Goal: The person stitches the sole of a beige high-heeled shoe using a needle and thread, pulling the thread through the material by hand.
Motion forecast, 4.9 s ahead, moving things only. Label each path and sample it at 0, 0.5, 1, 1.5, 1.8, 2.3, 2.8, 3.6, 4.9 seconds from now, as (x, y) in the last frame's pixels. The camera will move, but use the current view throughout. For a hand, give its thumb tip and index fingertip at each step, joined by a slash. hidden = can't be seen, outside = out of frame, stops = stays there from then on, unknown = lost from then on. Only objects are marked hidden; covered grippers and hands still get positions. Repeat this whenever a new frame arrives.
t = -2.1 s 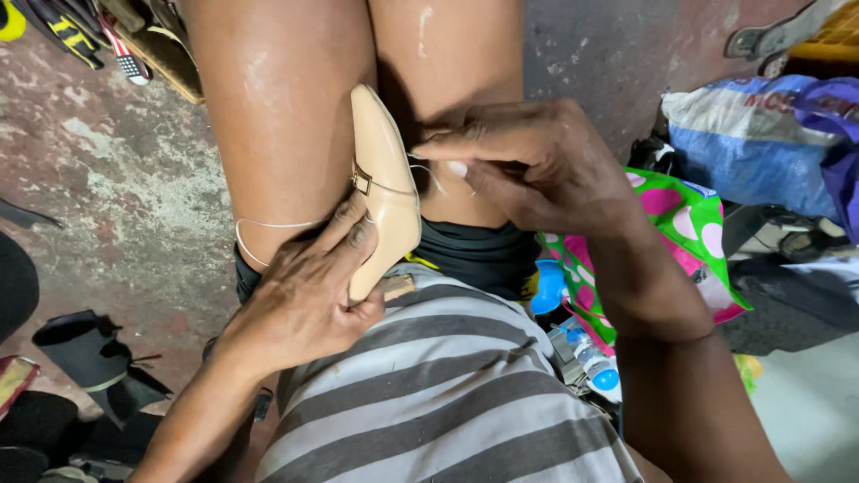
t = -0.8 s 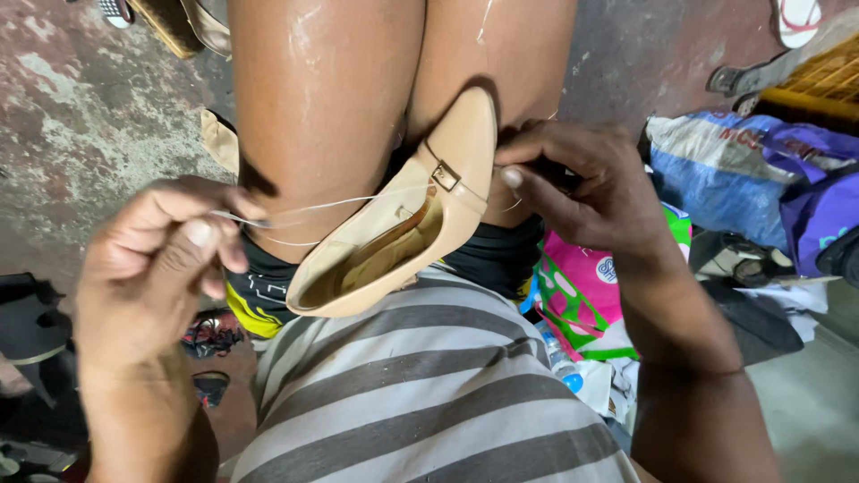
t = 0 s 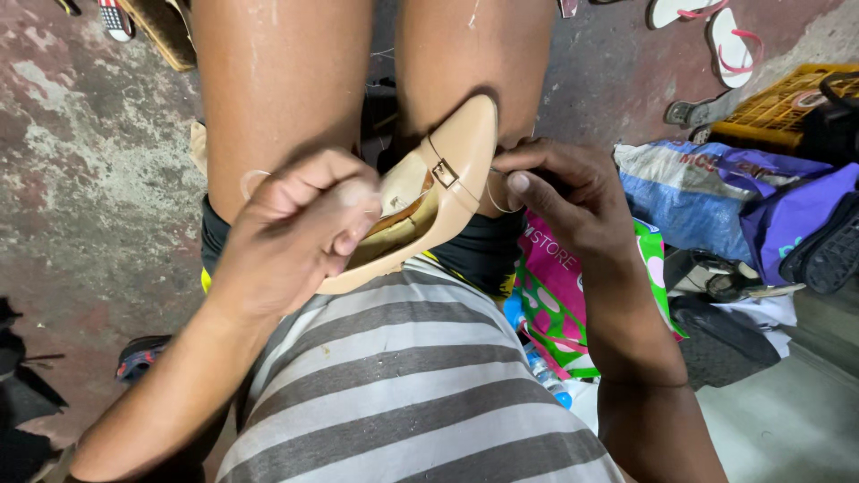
beige high-heeled shoe: (421, 204) (441, 210) (434, 213) (437, 210) (438, 208) (436, 197) (473, 190) (496, 214) (438, 208)
white thread: (400, 212) (502, 203) (493, 201) (479, 186) (486, 180) (497, 171) (506, 164) (507, 198) (496, 194)
left hand: (366, 184)/(376, 201) (430, 197)/(440, 200) (432, 199)/(445, 189) (420, 192)/(427, 188) (415, 196)/(419, 198) (404, 217)/(386, 174) (504, 171)/(503, 157) (516, 236)/(586, 105) (426, 181)/(419, 151)
right hand: (515, 180)/(497, 174) (530, 199)/(502, 176) (524, 195)/(490, 175) (493, 186)/(495, 175) (475, 186)/(519, 173) (526, 183)/(573, 191) (497, 225)/(512, 202) (557, 159)/(570, 163) (476, 211)/(495, 111)

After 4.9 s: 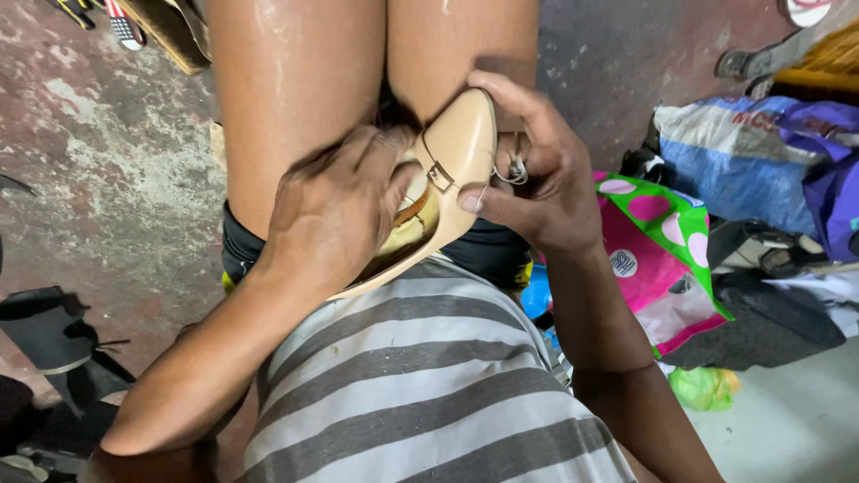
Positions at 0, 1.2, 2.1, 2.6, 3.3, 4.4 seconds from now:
beige high-heeled shoe: (429, 196) (418, 189) (402, 196) (415, 183) (419, 177) (378, 218)
stitching needle (awl): (515, 161) (500, 154) (503, 155) (532, 110) (503, 55) (423, 204)
white thread: (494, 177) (391, 173) (472, 184) (292, 193) (289, 203) (426, 218)
left hand: (414, 168)/(403, 136) (398, 183)/(370, 155) (356, 201)/(335, 213) (412, 190)/(393, 200) (418, 261)/(409, 178) (348, 317)/(391, 231)
right hand: (469, 199)/(488, 83) (444, 179)/(459, 78) (456, 182)/(468, 166) (541, 77)/(517, 111) (461, 83)/(445, 95) (481, 239)/(436, 195)

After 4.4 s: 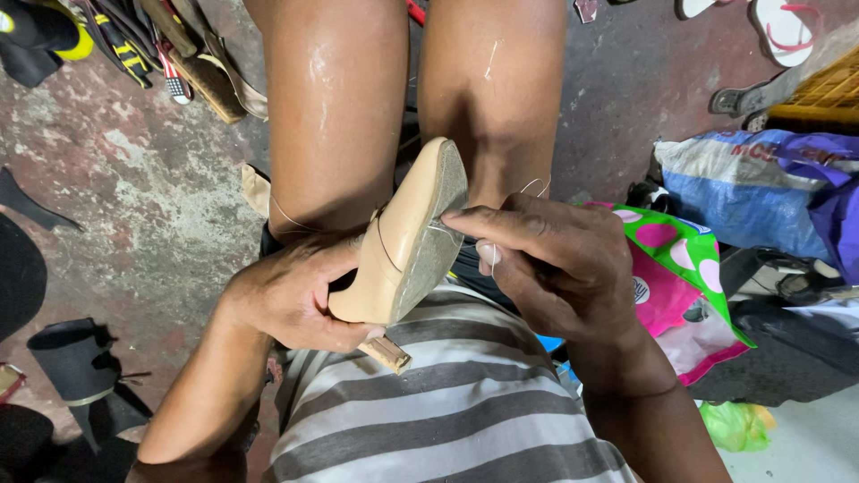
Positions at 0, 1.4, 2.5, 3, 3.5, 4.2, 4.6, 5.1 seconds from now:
beige high-heeled shoe: (400, 241) (436, 225) (471, 228) (463, 238) (465, 235) (471, 227) stops
stitching needle (awl): (443, 221) (494, 193) hidden hidden hidden (546, 204) (543, 204) (538, 208)
white thread: (446, 233) (522, 180) (534, 170) (374, 223) (453, 217) (455, 219) (453, 216) (441, 231)
left hand: (371, 332)/(412, 252) (405, 298)/(439, 223) (426, 280)/(452, 252) (299, 228)/(295, 233) (434, 226)/(429, 215) (442, 198)/(444, 179) (454, 213)/(452, 178) (408, 217)/(413, 232)
right hand: (493, 253)/(454, 213) (545, 217)/(516, 185) (549, 201)/(530, 185) (576, 226)/(555, 206) (567, 216)/(551, 206) stops

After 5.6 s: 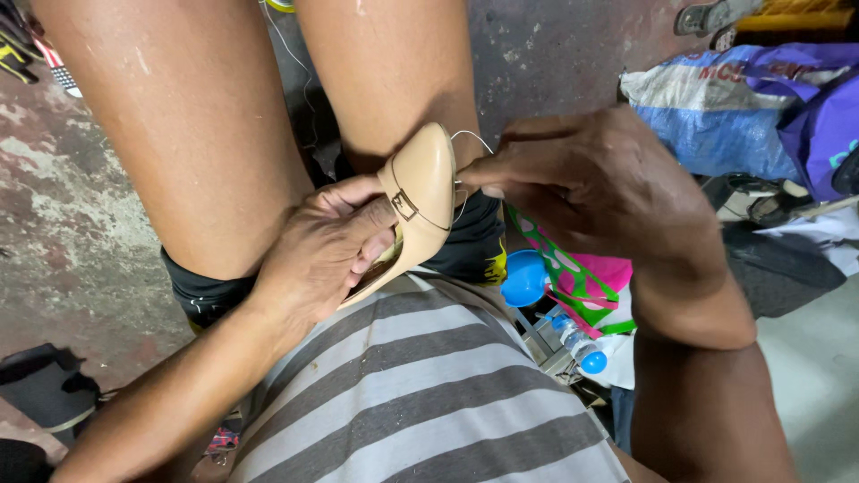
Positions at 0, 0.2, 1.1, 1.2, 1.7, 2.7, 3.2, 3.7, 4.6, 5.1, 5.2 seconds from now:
beige high-heeled shoe: (413, 217) (410, 221) (407, 213) (407, 208) (392, 213) (428, 212) (423, 260) (437, 213) (415, 221) (421, 195) (407, 218)
stitching needle (awl): (459, 182) (454, 187) (465, 152) (467, 147) (500, 153) (505, 174) (508, 186) hidden hidden hidden hidden
white thread: (470, 136) (460, 154) (455, 158) (451, 151) (473, 151) (449, 189) (472, 217) (468, 220) (606, 133) (457, 177) (484, 176)
left hand: (398, 201)/(414, 191) (395, 203)/(414, 191) (390, 210)/(401, 201) (385, 211)/(398, 196) (346, 222)/(362, 200) (449, 173)/(461, 117) (443, 217)/(502, 143) (462, 224)/(512, 66) (467, 242)/(491, 74) (473, 216)/(496, 72) (384, 200)/(404, 118)
right hand: (503, 186)/(470, 168) (501, 187)/(467, 173) (466, 188)/(478, 171) (451, 188)/(493, 167) (503, 145)/(581, 149) (450, 222)/(455, 207) (524, 179)/(527, 180) (450, 191)/(475, 173) outside (501, 178)/(486, 136) (553, 156)/(517, 114)

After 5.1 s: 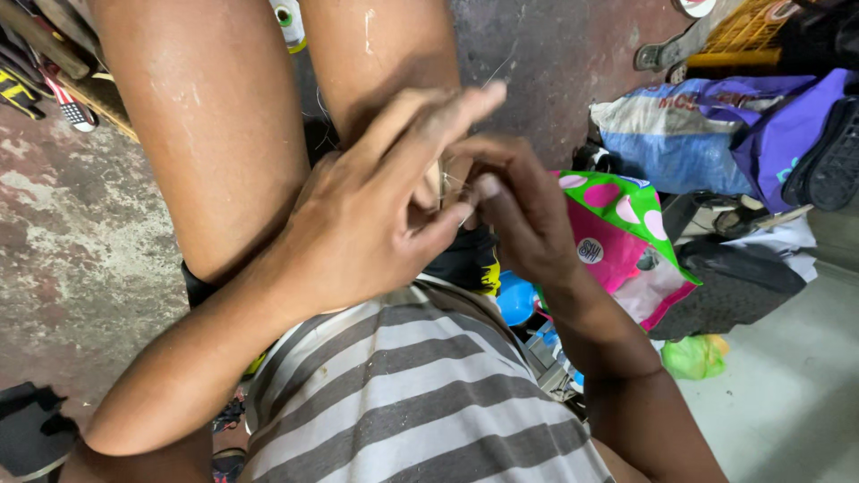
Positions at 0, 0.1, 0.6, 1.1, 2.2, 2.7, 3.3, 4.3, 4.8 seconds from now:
beige high-heeled shoe: (427, 192) (416, 211) (392, 206) (374, 226) (393, 230) (382, 243) (371, 219) (374, 217) (343, 219)
stitching needle (awl): hidden hidden (461, 154) (457, 158) hidden (454, 182) (433, 128) hidden hidden
white thread: (454, 182) (476, 183) (454, 151) (271, 226) (253, 248) (236, 257) (228, 248) (205, 256) (441, 200)
left hand: (469, 214)/(488, 85) (392, 201)/(417, 121) (355, 189)/(349, 185) (159, 247)/(156, 303) (370, 210)/(343, 239) (352, 220)/(324, 243) (353, 215)/(368, 225) (354, 175)/(365, 133) (282, 143)/(364, 148)
right hand: (490, 186)/(475, 151) (534, 163)/(501, 131) (418, 187)/(417, 99) (409, 190)/(410, 103) (462, 244)/(462, 112) (423, 227)/(438, 189) (435, 82)/(428, 114) (453, 98)/(440, 150) (504, 139)/(494, 102)

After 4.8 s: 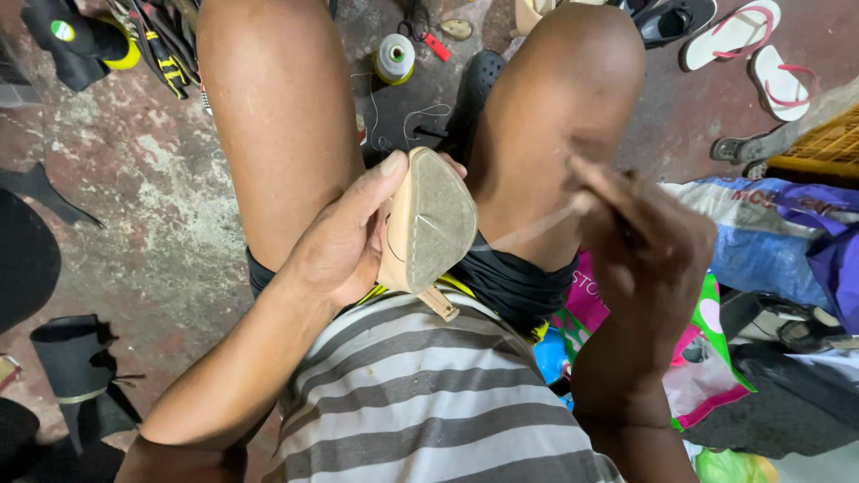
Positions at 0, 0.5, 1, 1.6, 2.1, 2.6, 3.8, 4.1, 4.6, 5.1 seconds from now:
beige high-heeled shoe: (424, 231) (426, 233) (439, 216) (458, 215) (457, 217) (449, 222) (454, 224) (465, 225) stops
stitching needle (awl): hidden (438, 221) (464, 212) (519, 225) (533, 230) (545, 234) (540, 230) (535, 227) (529, 226) (523, 229)
white thread: (517, 233) (451, 241) (470, 258) (429, 192) (443, 196) (309, 220) (449, 211) (521, 266) stops
left hand: (392, 154)/(456, 172) (403, 178)/(449, 169) (433, 184)/(458, 159) (501, 227)/(508, 187) (520, 228)/(522, 191) (255, 212)/(266, 241) (423, 208)/(434, 230) (466, 218)/(486, 223) (471, 222)/(494, 220) (471, 226)/(495, 218)
right hand: (591, 190)/(589, 155) (475, 246)/(454, 211) (500, 239)/(479, 205) (551, 250)/(530, 226) (543, 241)/(535, 232) (559, 239)/(548, 227) (563, 246)/(546, 228) (563, 244)/(545, 222) (555, 255)/(537, 225) (559, 248)/(538, 230)

